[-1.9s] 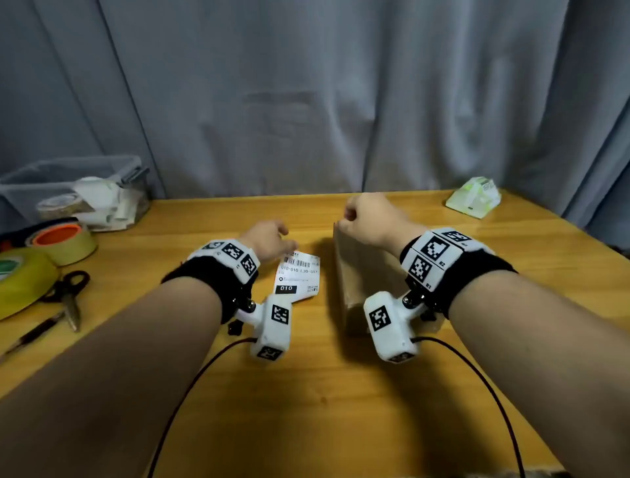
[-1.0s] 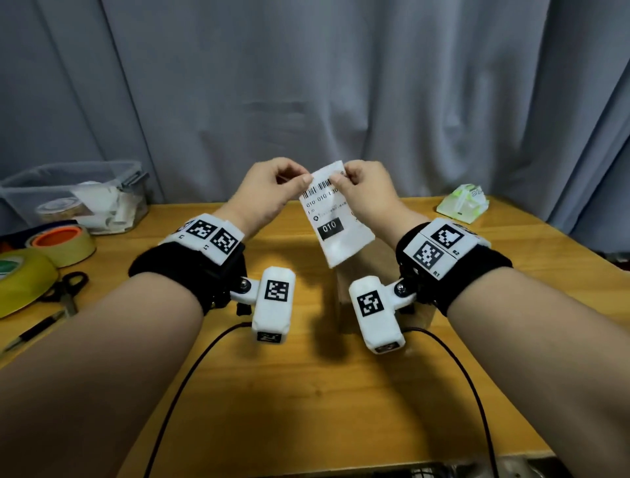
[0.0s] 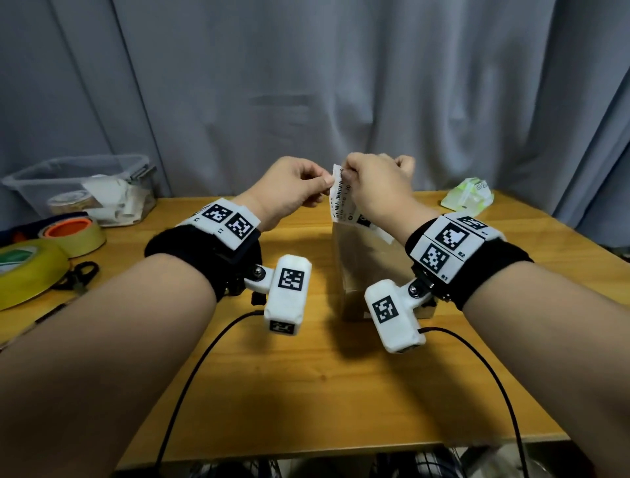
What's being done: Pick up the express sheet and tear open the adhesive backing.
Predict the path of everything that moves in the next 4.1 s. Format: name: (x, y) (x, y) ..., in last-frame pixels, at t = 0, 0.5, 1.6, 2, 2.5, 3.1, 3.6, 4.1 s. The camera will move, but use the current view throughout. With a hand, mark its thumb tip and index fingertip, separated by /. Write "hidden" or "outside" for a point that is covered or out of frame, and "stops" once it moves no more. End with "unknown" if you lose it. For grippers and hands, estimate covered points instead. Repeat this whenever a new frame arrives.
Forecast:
white printed shipping label: (346, 207) (326, 167) (331, 189) (354, 160) (338, 142) (323, 213) (314, 213) (313, 213)
left hand: (332, 179)/(334, 184) (331, 173)/(330, 173) (328, 175)/(330, 177) (323, 160)/(329, 174) (306, 170)/(309, 179) (331, 183)/(328, 180) (321, 186)/(324, 185) (319, 183)/(325, 182)
right hand: (353, 163)/(347, 177) (331, 164)/(323, 161) (331, 171)/(323, 167) (338, 182)/(320, 170) (355, 151)/(349, 174) (320, 181)/(332, 196) (323, 182)/(321, 191) (325, 176)/(322, 192)

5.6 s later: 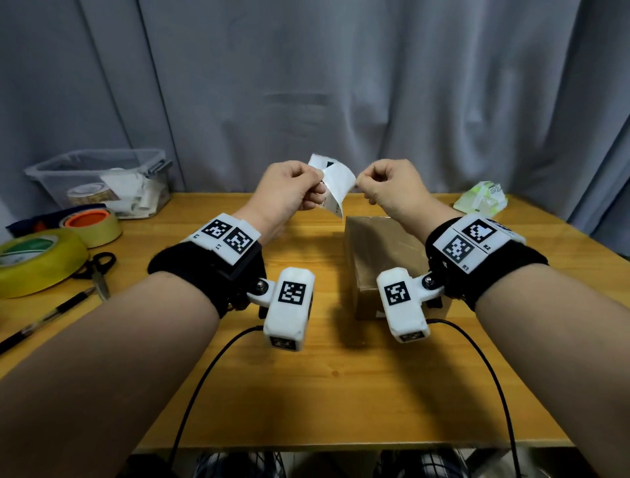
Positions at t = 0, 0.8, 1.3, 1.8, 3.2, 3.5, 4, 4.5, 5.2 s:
white printed shipping label: (335, 182) (334, 219) (343, 230) (355, 229) (348, 180) (344, 180) (341, 196) (333, 190) (336, 186)
white label backing paper: hidden hidden hidden hidden (326, 182) (316, 183) (319, 197) (301, 197) (293, 198)
left hand: (320, 173)/(325, 180) (310, 141)/(311, 170) (349, 197)/(345, 193) (339, 191)/(331, 189) (316, 183)/(316, 182) (302, 175)/(303, 187) (328, 184)/(321, 192) (298, 183)/(297, 191) (285, 185)/(281, 206)
right hand: (359, 182)/(356, 186) (351, 184)/(340, 182) (348, 197)/(342, 196) (336, 170)/(354, 176) (358, 173)/(358, 184) (358, 171)/(356, 184) (359, 185)/(345, 175) (350, 182)/(343, 182) (360, 175)/(355, 176)

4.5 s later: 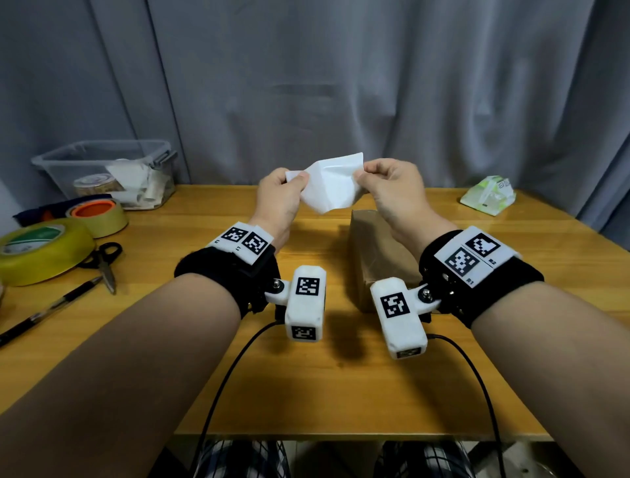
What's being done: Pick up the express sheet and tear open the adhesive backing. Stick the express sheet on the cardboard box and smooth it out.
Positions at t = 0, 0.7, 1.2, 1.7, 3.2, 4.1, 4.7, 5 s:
white printed shipping label: (340, 181) (343, 177) (344, 181) (344, 185) (359, 201) (363, 175) (413, 215) (413, 215)
white label backing paper: (308, 187) (301, 189) (291, 193) (284, 198) (293, 264) stops
left hand: (304, 174)/(303, 182) (292, 176)/(288, 197) (276, 185)/(273, 207) (264, 196)/(268, 211) (280, 224)/(260, 220) (350, 181)/(343, 156) (400, 233)/(389, 188) (362, 239)/(350, 224)
right hand: (357, 173)/(350, 174) (367, 167)/(362, 168) (371, 171)/(366, 173) (380, 175)/(375, 176) (396, 187)/(386, 176) (392, 175)/(382, 150) (429, 202)/(431, 196) (421, 216)/(420, 219)

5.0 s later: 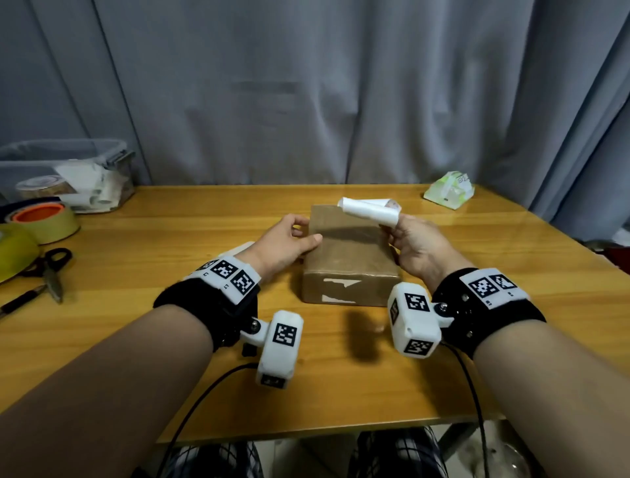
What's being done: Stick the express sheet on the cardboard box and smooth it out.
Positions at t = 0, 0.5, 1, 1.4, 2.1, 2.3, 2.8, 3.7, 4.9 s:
white printed shipping label: (371, 210) (317, 218) (321, 209) (317, 214) (323, 206) (323, 207) (324, 212) (319, 219) (318, 231)
brown cardboard box: (349, 255) (314, 256) stops
left hand: (323, 235)/(311, 221) (280, 201)/(283, 207) (304, 228)/(299, 219) (304, 228)/(307, 218) (302, 219)/(294, 203) (305, 220)/(299, 204) (311, 234)/(312, 227) (312, 242)/(320, 234) (310, 231)/(316, 245)
right hand: (379, 210)/(378, 213) (330, 207)/(326, 205) (327, 193)/(327, 201) (320, 200)/(323, 209) (324, 192)/(329, 193) (325, 194)/(327, 194) (328, 205)/(330, 187) (324, 219)/(318, 208) (319, 234)/(320, 228)

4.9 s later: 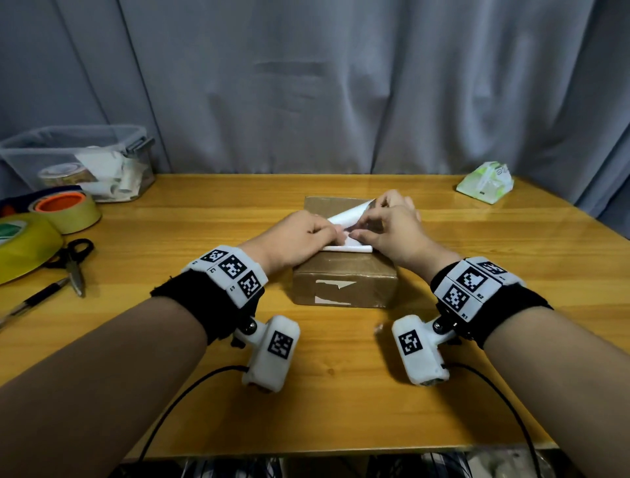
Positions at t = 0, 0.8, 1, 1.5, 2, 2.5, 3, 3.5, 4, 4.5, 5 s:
white printed shipping label: (348, 229) (345, 231) (343, 230) (339, 240) (342, 236) (347, 233) (348, 233) (347, 236) (343, 234) stops
left hand: (341, 229)/(346, 244) (330, 248)/(330, 236) (328, 251)/(328, 236) (303, 239)/(319, 238) (323, 242)/(330, 239) (347, 289)/(348, 238) (356, 286)/(354, 264) (326, 253)/(325, 244) (326, 255)/(324, 224) (326, 250)/(325, 222) (323, 250)/(313, 209)
right hand: (349, 231)/(350, 225) (364, 253)/(338, 256) (339, 256)/(322, 235) (337, 236)/(318, 225) (351, 252)/(338, 235) (362, 256)/(367, 256) (349, 256)/(336, 249) (360, 259)/(347, 256) (354, 238)/(338, 229) (355, 205)/(359, 199) (353, 226)/(356, 210)

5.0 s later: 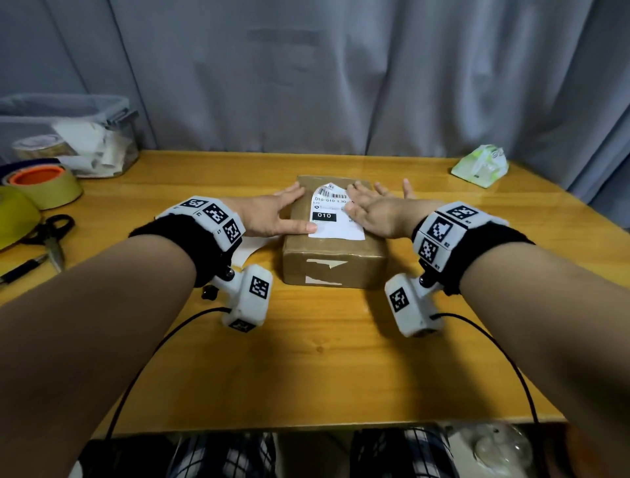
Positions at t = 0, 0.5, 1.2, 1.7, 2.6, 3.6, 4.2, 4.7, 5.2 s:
white printed shipping label: (335, 212) (335, 214) (341, 220) (340, 222) (337, 224) stops
left hand: (315, 228)/(304, 187) (317, 233)/(302, 192) (342, 219)/(315, 211) (336, 244)/(306, 201) (314, 203)/(307, 202) (317, 205)/(310, 188) (331, 209)/(334, 194) (318, 202)/(311, 194) (334, 230)/(327, 198)
right hand: (345, 205)/(349, 189) (340, 219)/(350, 196) (356, 227)/(351, 218) (330, 253)/(351, 213) (320, 256)/(337, 220) (341, 206)/(332, 192) (341, 196)/(346, 206) (358, 204)/(356, 193) (335, 213)/(333, 194)

